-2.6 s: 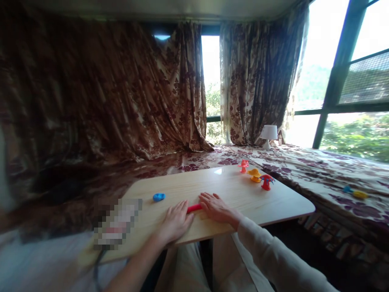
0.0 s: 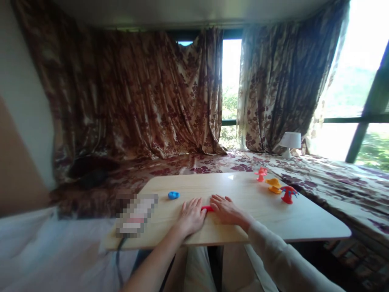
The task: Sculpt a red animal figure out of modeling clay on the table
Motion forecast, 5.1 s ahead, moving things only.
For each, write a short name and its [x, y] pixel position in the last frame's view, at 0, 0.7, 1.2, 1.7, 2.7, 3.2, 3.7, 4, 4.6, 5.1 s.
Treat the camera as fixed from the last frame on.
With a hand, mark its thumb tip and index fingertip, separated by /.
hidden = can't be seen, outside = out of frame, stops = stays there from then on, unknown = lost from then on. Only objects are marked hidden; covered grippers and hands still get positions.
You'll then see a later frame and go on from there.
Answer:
red clay roll: [207, 208] [210, 211] [211, 207] [205, 216] [213, 209] [212, 208] [188, 203] [192, 206] [209, 207] [222, 207]
red clay piece: hidden hidden hidden hidden hidden hidden [218, 204] [210, 208] hidden hidden
left hand: [206, 211]/[203, 201] [198, 205]/[200, 202] [208, 209]/[209, 213] [216, 209]/[214, 219] [215, 210]/[212, 218] [210, 208]/[211, 213] [191, 195]/[192, 201] [194, 198]/[197, 198] [205, 200]/[208, 198] [213, 210]/[216, 208]
right hand: [212, 207]/[207, 203] [217, 199]/[211, 200] [218, 206]/[213, 206] [217, 213]/[214, 210] [216, 212]/[216, 215] [216, 210]/[215, 219] [214, 207]/[212, 210] [209, 207]/[204, 202] [216, 214]/[205, 205] [222, 207]/[223, 211]

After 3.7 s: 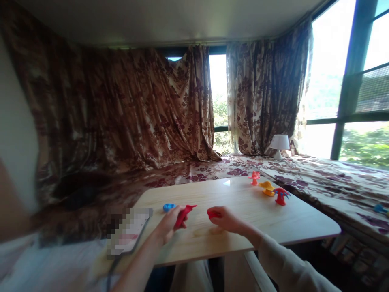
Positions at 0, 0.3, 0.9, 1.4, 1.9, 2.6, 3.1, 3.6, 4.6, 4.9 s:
red clay roll: [183, 216] [187, 218] [204, 218] [217, 217] [217, 220] [216, 221] [212, 226] [212, 234] [208, 238] [204, 226]
red clay piece: [214, 213] [206, 219] hidden hidden [194, 216] stops
left hand: [186, 206]/[187, 213] [189, 209]/[192, 209] [200, 211]/[203, 209] [209, 220]/[211, 218] [203, 218]/[209, 217] [200, 218]/[207, 214] [208, 227]/[211, 226] [210, 234]/[209, 236] [195, 220]/[201, 217] [196, 221]/[201, 220]
right hand: [210, 217]/[208, 220] [204, 217]/[200, 212] [212, 225]/[200, 216] [218, 216]/[219, 221] [218, 220]/[218, 226] [216, 220]/[217, 224] [221, 227]/[217, 228] [224, 246]/[211, 231] [220, 251]/[209, 232] [209, 232]/[205, 220]

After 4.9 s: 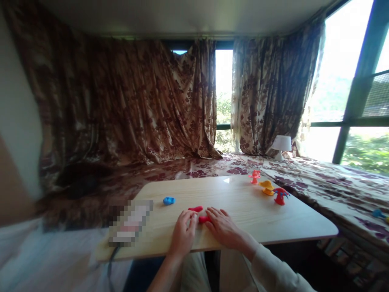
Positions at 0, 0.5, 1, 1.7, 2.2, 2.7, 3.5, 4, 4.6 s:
red clay roll: [204, 219] [203, 224] [200, 230] [198, 222] [199, 222] [200, 231] [210, 227] [211, 224] [213, 222]
red clay piece: [196, 209] [196, 209] [196, 209] [196, 209] [196, 209] [199, 217] [196, 214] [196, 214] hidden
left hand: [196, 214]/[201, 214] [190, 210]/[196, 211] [188, 209]/[194, 211] [187, 208]/[193, 211] [186, 208]/[193, 211] [193, 210]/[199, 213] [203, 227]/[208, 223] [205, 227]/[209, 223] [208, 222]/[212, 218]
right hand: [209, 225]/[205, 214] [206, 229]/[201, 217] [204, 241]/[195, 227] [199, 233]/[195, 217] [200, 236]/[195, 220] [204, 251]/[197, 225] [223, 231]/[214, 219] [223, 225]/[218, 222] [228, 222]/[219, 213]

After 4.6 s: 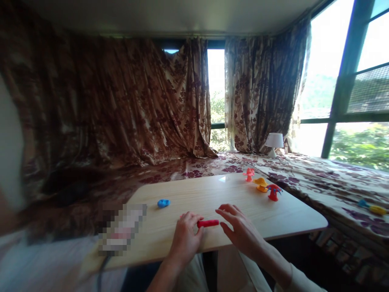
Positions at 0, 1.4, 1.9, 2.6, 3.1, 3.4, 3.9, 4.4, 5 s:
red clay roll: [208, 223] [216, 215] [217, 215] [216, 216] [215, 217] [214, 212] [208, 225] hidden hidden
red clay piece: hidden [195, 217] [184, 216] [191, 217] [184, 210] [179, 206] [184, 212] hidden hidden
left hand: [202, 224]/[207, 219] [199, 216]/[202, 212] [213, 217]/[212, 220] [182, 215]/[188, 211] [184, 204]/[190, 205] [183, 207]/[185, 205] [187, 208]/[188, 200] [190, 211]/[192, 205] [190, 209]/[193, 205]
right hand: [223, 223]/[213, 214] [216, 218]/[218, 222] [224, 217]/[218, 214] [210, 221]/[205, 212] [218, 221]/[210, 214] [213, 215]/[208, 214] [213, 235]/[204, 219] [213, 234]/[204, 221] [216, 243]/[204, 226]

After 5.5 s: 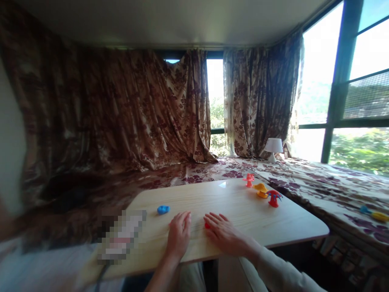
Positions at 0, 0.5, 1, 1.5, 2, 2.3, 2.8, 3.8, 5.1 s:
red clay roll: [207, 225] [212, 218] [212, 213] [207, 220] [207, 220] [207, 220] [205, 221] [205, 221] [209, 220]
left hand: [190, 215]/[193, 212] [203, 216]/[207, 210] [210, 216]/[213, 218] [208, 224]/[211, 225] [208, 226]/[211, 226] [209, 224]/[212, 220] [206, 228]/[206, 231] [207, 229]/[207, 229] [184, 218]/[186, 213]
right hand: [208, 233]/[203, 219] [210, 201]/[203, 204] [223, 190]/[212, 192] [208, 211]/[199, 210] [205, 211]/[197, 209] [209, 219]/[205, 210] [207, 222]/[204, 222] [205, 219]/[204, 220] [216, 224]/[210, 218]

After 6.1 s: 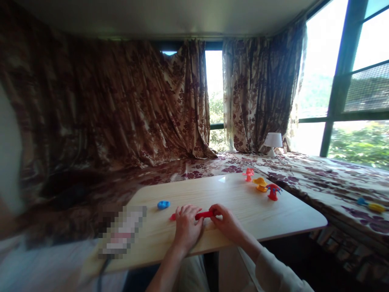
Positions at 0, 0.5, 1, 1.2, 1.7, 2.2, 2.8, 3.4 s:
red clay piece: [184, 216] [186, 212] [199, 214] [200, 215] [200, 217] [183, 209] [171, 208] [171, 213]
small red clay piece: hidden hidden hidden hidden hidden [216, 204] [215, 203] [201, 210]
left hand: [200, 217]/[202, 210] [189, 213]/[190, 210] [202, 215]/[207, 215] [203, 216]/[207, 216] [198, 218]/[198, 225] [184, 206]/[184, 207] [177, 207]/[177, 206] [197, 210]/[203, 210]
right hand: [214, 217]/[210, 214] [213, 217]/[208, 209] [205, 217]/[199, 218] [205, 218]/[197, 218] [205, 218]/[202, 222] [214, 206]/[215, 202] [216, 201]/[214, 198] [203, 206]/[203, 205]

